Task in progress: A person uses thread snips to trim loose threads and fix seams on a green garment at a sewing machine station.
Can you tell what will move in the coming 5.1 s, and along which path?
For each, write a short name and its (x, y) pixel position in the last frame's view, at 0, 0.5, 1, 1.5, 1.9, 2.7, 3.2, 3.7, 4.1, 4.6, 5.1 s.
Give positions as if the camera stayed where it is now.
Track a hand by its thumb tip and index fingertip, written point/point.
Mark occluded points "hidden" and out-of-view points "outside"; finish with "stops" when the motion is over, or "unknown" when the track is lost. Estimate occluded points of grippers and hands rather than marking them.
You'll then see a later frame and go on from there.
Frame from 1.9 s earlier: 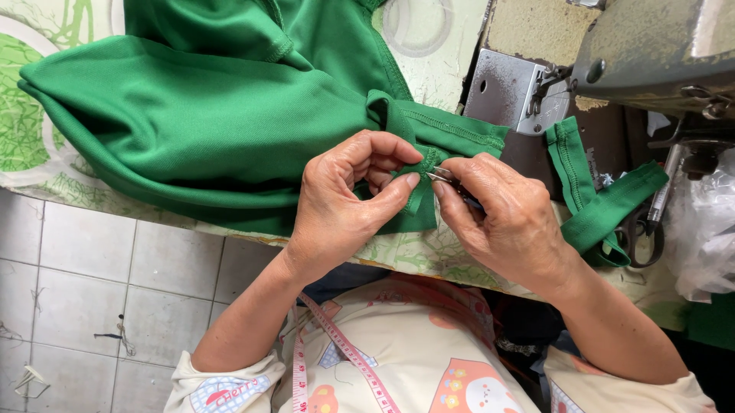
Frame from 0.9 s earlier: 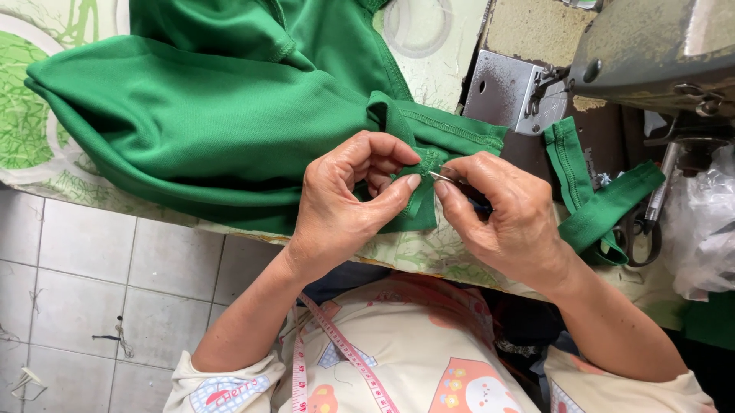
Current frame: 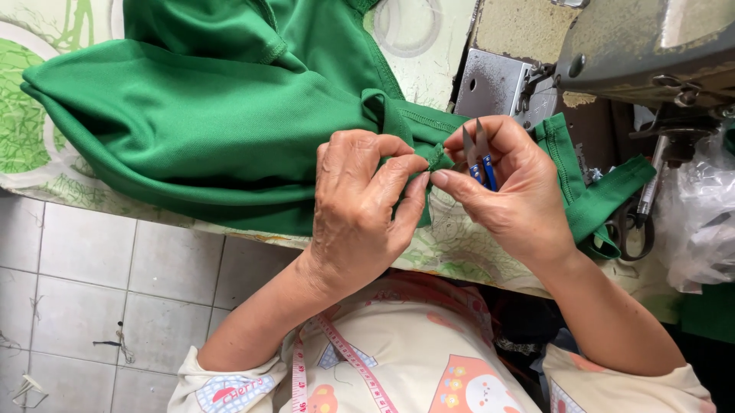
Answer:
blue-handled thread snips: (480, 159) (469, 168) (474, 163) (472, 165) (470, 161) (474, 163) (481, 155) (476, 162) (468, 173) (448, 187) (448, 188)
left hand: (423, 169)/(418, 166) (412, 160)/(418, 168) (426, 177)/(418, 172) (416, 182)/(414, 178) (416, 178)/(413, 178) (417, 176)/(417, 175) (415, 166)/(420, 166) (413, 173)/(413, 163) (412, 170)/(400, 149) (408, 168)/(393, 148) (407, 170)/(390, 148)
right hand: (437, 176)/(462, 145) (440, 180)/(451, 152) (439, 175)/(456, 148) (439, 178)/(456, 151) (438, 175)/(455, 153) (439, 178)/(458, 152) (439, 170)/(449, 139) (437, 172)/(448, 146) (430, 182)/(441, 156) (429, 187)/(431, 176) (428, 188)/(429, 174)

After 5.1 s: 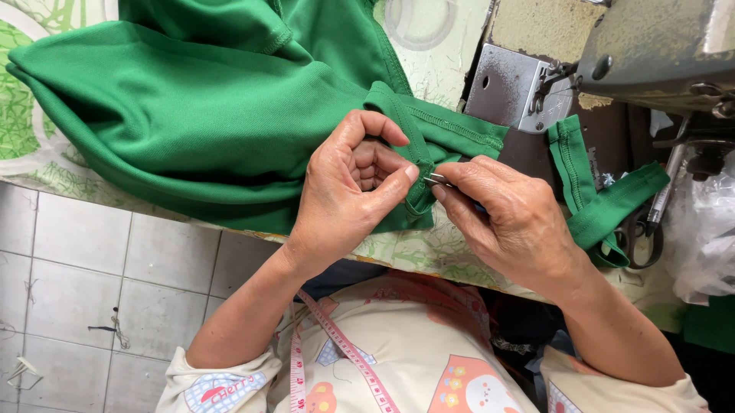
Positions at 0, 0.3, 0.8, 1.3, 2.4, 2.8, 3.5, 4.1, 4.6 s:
left hand: (415, 170)/(399, 147) (414, 172)/(401, 150) (413, 170)/(384, 152) (414, 170)/(382, 152) (412, 171)/(382, 157) (413, 173)/(383, 158) (409, 173)/(383, 160) (411, 171)/(377, 158) (411, 174)/(382, 162)

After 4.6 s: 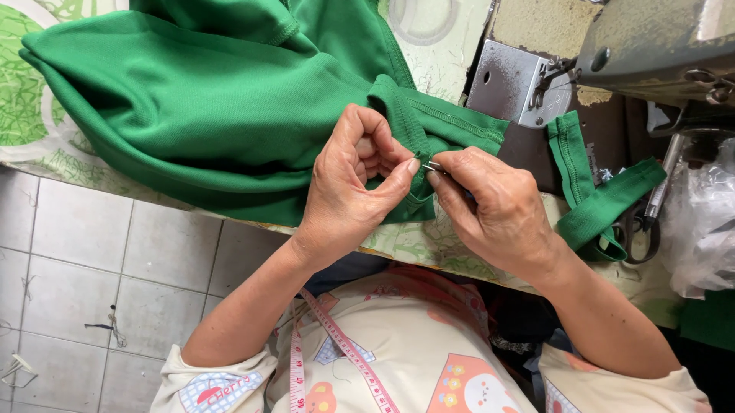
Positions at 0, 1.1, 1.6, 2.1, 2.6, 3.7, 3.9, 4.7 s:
blue-handled thread snips: (452, 179) (461, 179) (505, 156) (536, 136) (523, 143) (493, 155) (492, 153) (463, 174)
left hand: (414, 164)/(386, 152) (416, 165)/(388, 154) (441, 254)/(447, 242) unknown
right hand: (433, 175)/(434, 166) (438, 175)/(440, 171) (466, 154)/(472, 140) (505, 124)/(506, 117) (479, 148)/(501, 140) (448, 171)/(459, 154) (447, 165)/(462, 155) (446, 174)/(447, 162)

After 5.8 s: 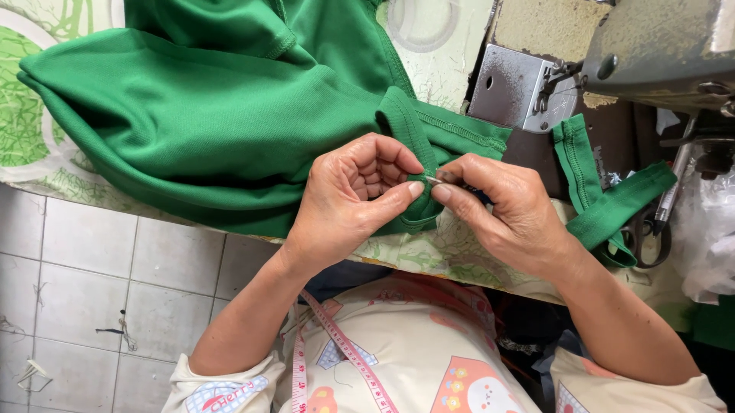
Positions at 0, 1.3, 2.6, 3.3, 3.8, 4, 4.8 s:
blue-handled thread snips: (464, 189) (465, 188) (501, 170) (462, 190) (497, 169) (483, 177) (489, 167)
right hand: (439, 190)/(445, 192) (441, 188)/(442, 183) (478, 157)/(481, 165) (451, 186)/(458, 188) (454, 170)/(484, 179) (442, 186)/(460, 183) (456, 171)/(480, 181)

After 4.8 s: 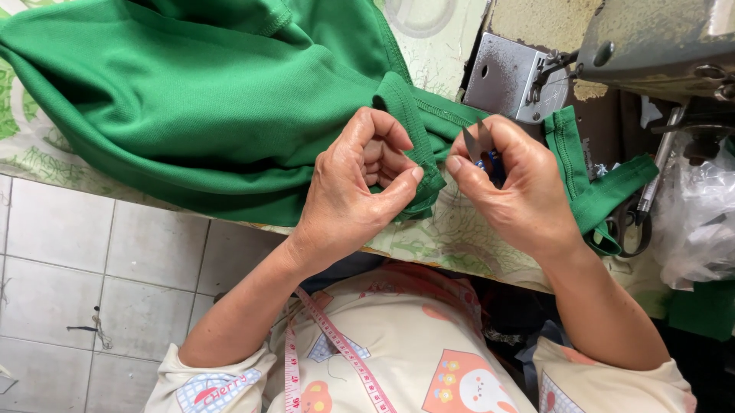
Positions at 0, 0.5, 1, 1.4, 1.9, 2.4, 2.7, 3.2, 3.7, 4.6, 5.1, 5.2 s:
blue-handled thread snips: (485, 154) (487, 155) (461, 181) (460, 182) (452, 182) (468, 165) (456, 184) (456, 183) (448, 183) (455, 181) (449, 180) (449, 180)
left hand: (416, 172)/(401, 154) (416, 170)/(399, 154) (413, 165)/(393, 144) (413, 165)/(392, 146) (411, 164)/(388, 150) (414, 169)/(386, 152) (413, 164)/(383, 145) stops
right hand: (452, 158)/(476, 168) (454, 158)/(468, 162) (436, 180)/(437, 176) (436, 180)/(434, 174) (431, 179)/(431, 171) (442, 167)/(442, 170) (431, 182)/(437, 180) (433, 182)/(433, 178) (425, 180)/(430, 176) stops

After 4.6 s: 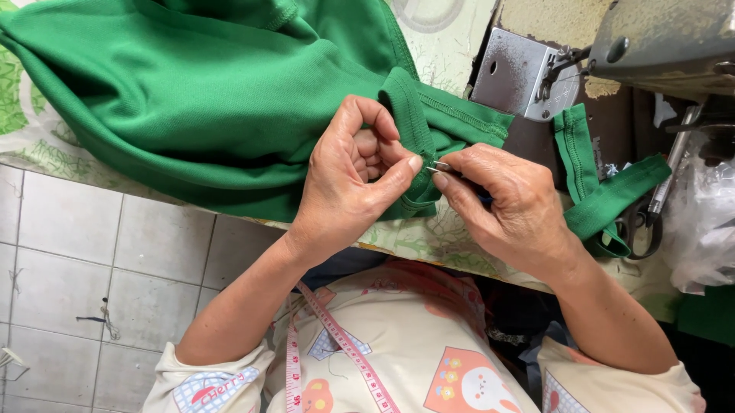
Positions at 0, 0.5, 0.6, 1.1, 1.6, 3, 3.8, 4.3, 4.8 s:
blue-handled thread snips: (462, 179) (455, 178) (455, 178) (475, 173) (477, 181) (496, 175) (495, 160) stops
left hand: (417, 160)/(389, 142) (416, 160)/(386, 144) (417, 160)/(386, 144) (423, 159)/(388, 141) (431, 172)/(400, 154) (426, 159)/(420, 153) (440, 165)/(432, 150) (425, 161)/(426, 148) (435, 167)/(421, 158)
right hand: (437, 176)/(441, 173) (433, 175)/(438, 174) (433, 175)/(438, 176) (448, 167)/(456, 171) (451, 170)/(464, 181) (448, 175)/(461, 174) (449, 165)/(467, 171) (457, 167)/(461, 159) (454, 166)/(459, 156)

